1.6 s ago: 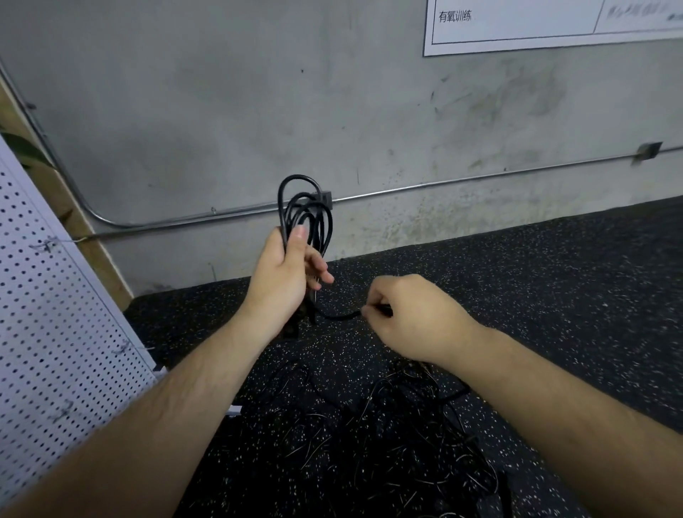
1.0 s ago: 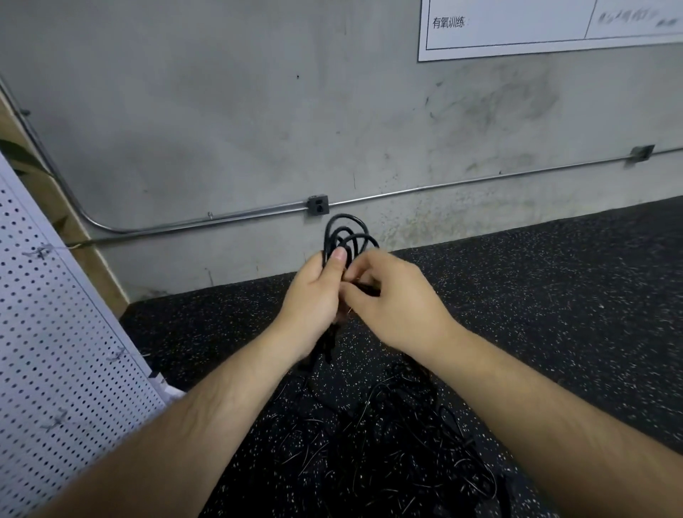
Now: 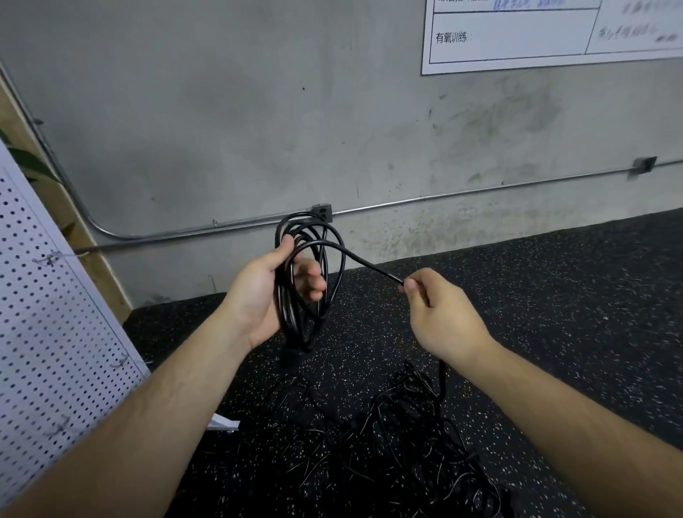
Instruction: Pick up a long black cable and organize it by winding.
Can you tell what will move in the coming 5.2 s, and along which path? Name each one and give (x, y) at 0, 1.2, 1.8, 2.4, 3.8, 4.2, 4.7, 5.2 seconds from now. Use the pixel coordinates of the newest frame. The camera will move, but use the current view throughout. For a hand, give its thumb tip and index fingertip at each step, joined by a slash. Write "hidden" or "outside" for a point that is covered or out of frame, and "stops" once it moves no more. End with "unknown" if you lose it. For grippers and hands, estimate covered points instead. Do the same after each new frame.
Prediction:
long black cable: (307, 278) (353, 309) (364, 317) (377, 305) (377, 339) (345, 299) (331, 309) (328, 302)
left hand: (295, 239)/(312, 264) (321, 232)/(340, 278) (369, 273)/(343, 314) (368, 275)/(368, 266) (385, 294)/(379, 314) (319, 236)/(322, 269) (301, 236)/(313, 272) (307, 230)/(333, 250)
right hand: (408, 279)/(401, 289) (403, 271)/(395, 252) (378, 279)/(379, 273) (378, 243)/(403, 216) (380, 302)/(384, 297) (379, 269)/(366, 291) (341, 277)/(336, 274) (323, 284)/(316, 272)

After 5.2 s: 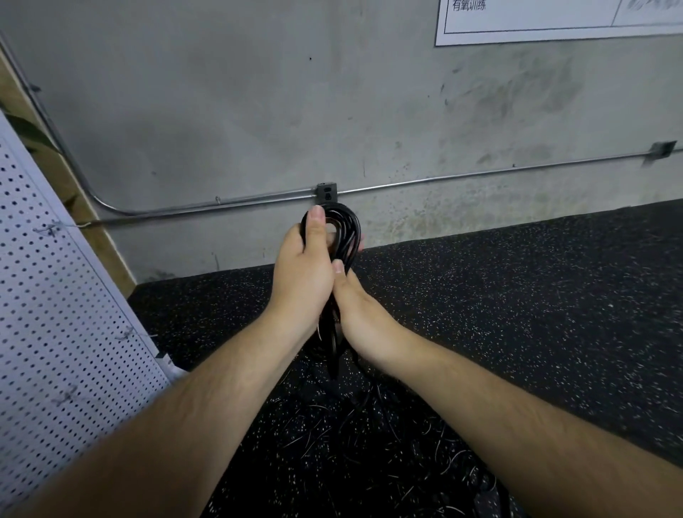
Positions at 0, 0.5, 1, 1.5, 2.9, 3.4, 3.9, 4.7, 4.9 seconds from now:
long black cable: (335, 278) (335, 285) (343, 278) (327, 264) (343, 282) (280, 254) (299, 266) (328, 280) (326, 280)
left hand: (315, 202)/(341, 224) (317, 208)/(334, 238) (342, 214)/(353, 246) (303, 201)/(329, 216) (357, 236)/(356, 259) (263, 192)/(274, 219) (284, 209)/(302, 238) (318, 222)/(318, 248) (316, 220)/(315, 245)
right hand: (331, 259)/(323, 248) (313, 336)/(317, 306) (317, 323)/(319, 332) (319, 337)/(331, 292) (347, 275)/(374, 286) (386, 310)/(374, 307) (436, 153)/(422, 160) (385, 261)/(384, 269) (373, 261)/(365, 267)

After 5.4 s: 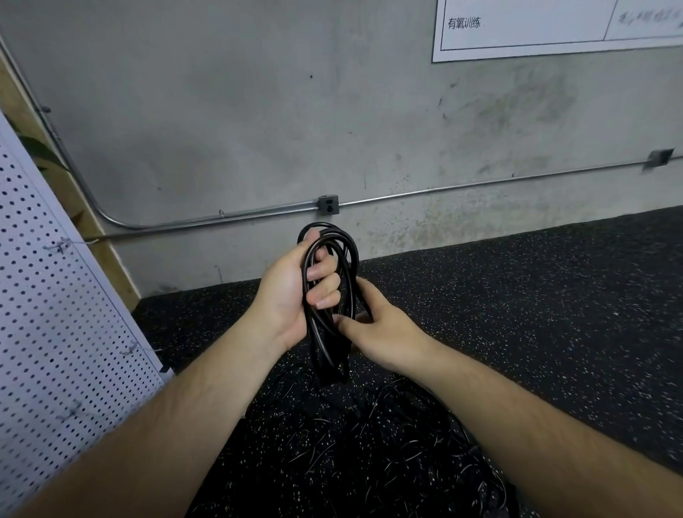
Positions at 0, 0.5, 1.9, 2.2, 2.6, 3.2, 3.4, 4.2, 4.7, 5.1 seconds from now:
long black cable: (331, 301) (340, 302) (339, 323) (352, 325) (370, 303) (280, 237) (269, 237) (356, 271) (302, 246) (329, 266)
left hand: (320, 231)/(323, 255) (327, 231)/(324, 260) (353, 269)/(341, 268) (363, 277)/(354, 276) (372, 287)/(366, 293) (251, 199)/(262, 228) (245, 207)/(258, 228) (353, 238)/(353, 270) (273, 202)/(276, 226) (285, 206)/(316, 244)
right hand: (331, 313)/(342, 270) (338, 331)/(343, 301) (350, 311)/(361, 259) (366, 273)/(364, 260) (388, 252)/(389, 247) (402, 339)/(406, 338) (404, 339)/(392, 336) (349, 275)/(366, 282) (421, 276)/(416, 289) (400, 270)/(400, 272)

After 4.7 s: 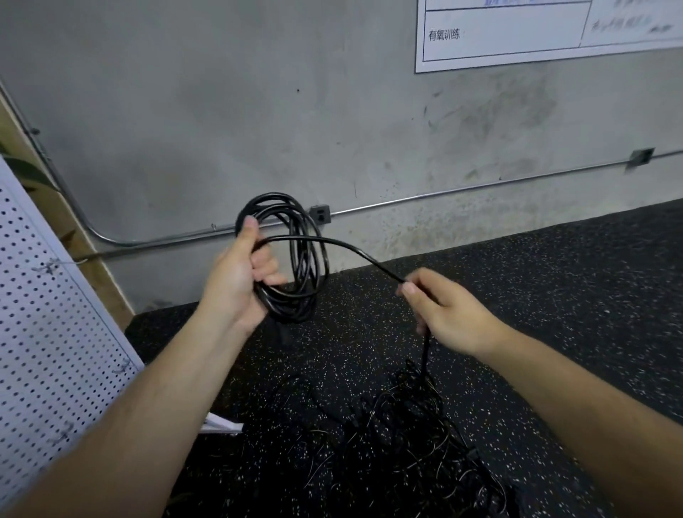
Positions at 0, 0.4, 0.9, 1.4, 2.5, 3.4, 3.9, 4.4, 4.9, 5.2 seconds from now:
long black cable: (286, 258) (314, 277) (344, 289) (346, 303) (330, 291) (304, 264) (196, 245) (239, 246) (286, 255) (345, 288)
left hand: (257, 217)/(260, 240) (267, 221)/(300, 257) (316, 236)/(319, 265) (329, 264)/(339, 282) (358, 262)/(349, 269) (328, 251)/(316, 251) (217, 226)/(196, 233) (256, 230)/(242, 236) (304, 247)/(288, 246) (324, 239)/(344, 283)
right hand: (404, 284)/(400, 297) (383, 279)/(385, 280) (380, 264)/(372, 266) (357, 309)/(375, 257) (361, 300)/(338, 269) (353, 300)/(362, 280) (366, 367)/(368, 376) (327, 355)/(332, 350) (279, 369)/(289, 367) (312, 296)/(331, 312)

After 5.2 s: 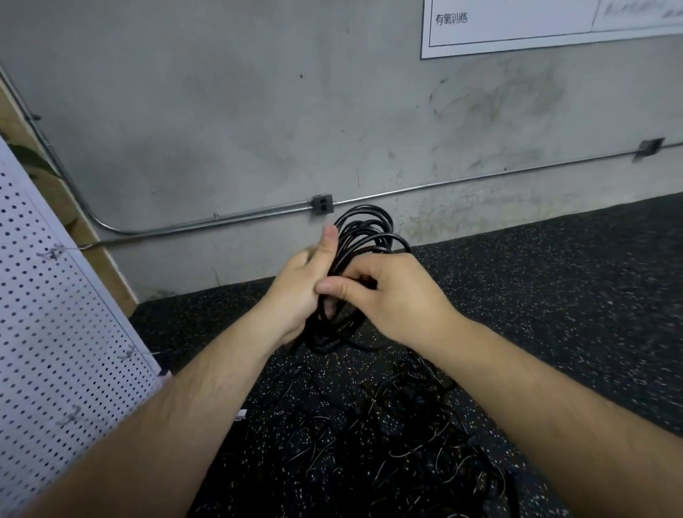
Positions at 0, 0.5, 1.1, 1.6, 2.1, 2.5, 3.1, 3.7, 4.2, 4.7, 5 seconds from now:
long black cable: (352, 272) (311, 251) (337, 268) (317, 250) (265, 228) (336, 252) (271, 230) (325, 258) (343, 279) (349, 276) (354, 265)
left hand: (332, 223)/(350, 268) (299, 200)/(288, 242) (339, 231)/(339, 258) (284, 201)/(309, 227) (243, 196)/(265, 218) (334, 229)/(343, 255) (259, 184)/(265, 209) (292, 205)/(312, 230) (320, 231)/(329, 249) (342, 257)/(343, 256) (351, 243)/(344, 230)
right hand: (320, 279)/(338, 297) (378, 286)/(380, 301) (404, 234)/(391, 245) (367, 277)/(364, 296) (358, 356)/(363, 355) (345, 286)/(339, 290) (380, 325)/(383, 351) (355, 227)/(366, 235) (372, 227)/(351, 237) (354, 250)/(363, 222) (361, 219)/(359, 206)

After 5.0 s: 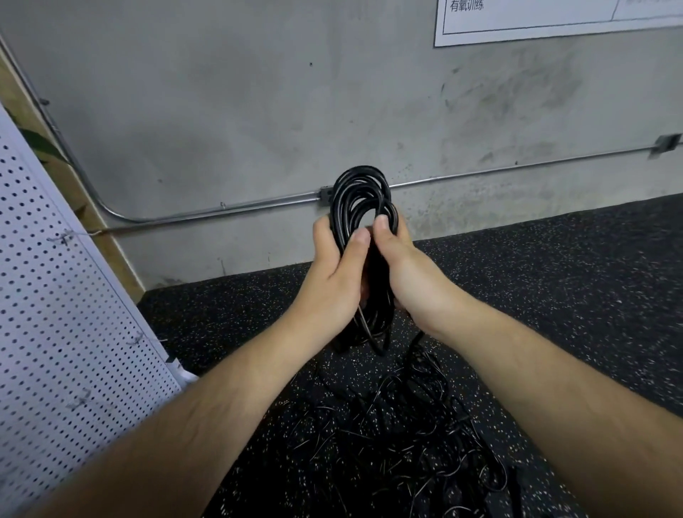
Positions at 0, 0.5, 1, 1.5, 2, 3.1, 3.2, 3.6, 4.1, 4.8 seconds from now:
long black cable: (366, 256) (353, 256) (298, 220) (288, 217) (354, 267) (284, 219) (288, 224) (349, 255) (353, 269) (356, 303)
left hand: (365, 234)/(357, 220) (378, 257)/(346, 222) (324, 212)/(284, 195) (309, 216)/(271, 192) (362, 226)/(358, 229) (289, 197)/(280, 206) (292, 199)/(282, 210) (351, 240)/(349, 233) (355, 235)/(333, 260) (368, 299)/(379, 280)
right hand: (375, 209)/(372, 196) (372, 245)/(344, 235) (387, 327)/(382, 342) (364, 344)/(371, 347) (369, 245)/(365, 252) (403, 305)/(398, 329) (400, 289)/(391, 312) (376, 232)/(368, 236) (368, 288)/(368, 236) (369, 293)/(384, 223)

